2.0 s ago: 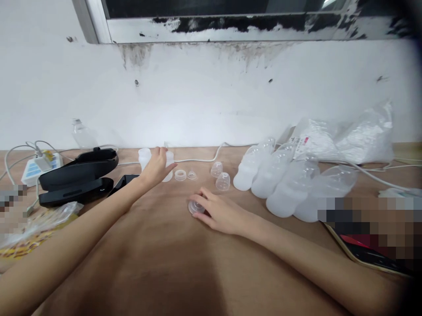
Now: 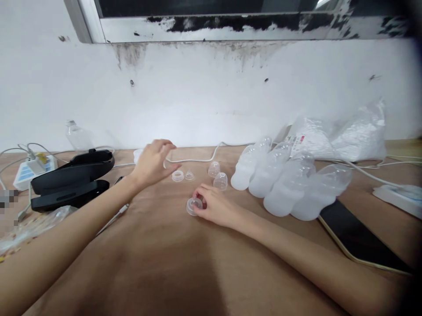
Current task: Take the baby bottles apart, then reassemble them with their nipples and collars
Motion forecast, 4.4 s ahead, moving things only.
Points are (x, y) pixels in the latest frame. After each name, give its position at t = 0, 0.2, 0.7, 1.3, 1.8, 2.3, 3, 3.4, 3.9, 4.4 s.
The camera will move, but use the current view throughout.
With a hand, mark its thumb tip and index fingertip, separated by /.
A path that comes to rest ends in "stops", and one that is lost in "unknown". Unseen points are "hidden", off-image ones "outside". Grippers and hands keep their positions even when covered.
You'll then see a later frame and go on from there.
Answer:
translucent bottle collar ring: (193, 208) (194, 208) (194, 209) (181, 180) (182, 169) (181, 170) (185, 169) (185, 175) (191, 172) hidden
clear silicone nipple: (194, 203) (196, 202) (198, 203) (202, 171) (202, 171) (202, 171) (203, 176) (203, 176) (203, 174) (206, 174)
left hand: (179, 163)/(175, 148) (183, 177)/(183, 174) (187, 189)/(193, 179) (181, 184)/(188, 170) (180, 173)/(186, 164) (180, 175)/(185, 164) (184, 174)/(189, 165) (184, 178)/(189, 174) (198, 174)/(196, 173) (198, 172)/(197, 168)
right hand: (194, 205)/(195, 203) (194, 206)/(195, 203) (198, 202)/(197, 203) (202, 171)/(203, 170) (199, 173)/(200, 167) (200, 172)/(200, 167) (195, 168)/(192, 171) (198, 172)/(194, 175) (206, 169)/(203, 171) (206, 167)/(202, 163)

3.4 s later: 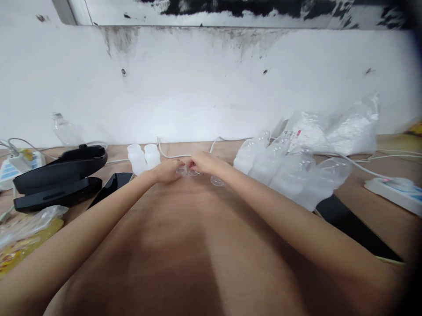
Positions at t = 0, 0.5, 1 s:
left hand: (180, 174)/(185, 170) (195, 170)/(193, 169) (195, 168)/(194, 164)
right hand: (195, 168)/(191, 171) (203, 165)/(200, 167) (203, 163)/(199, 158)

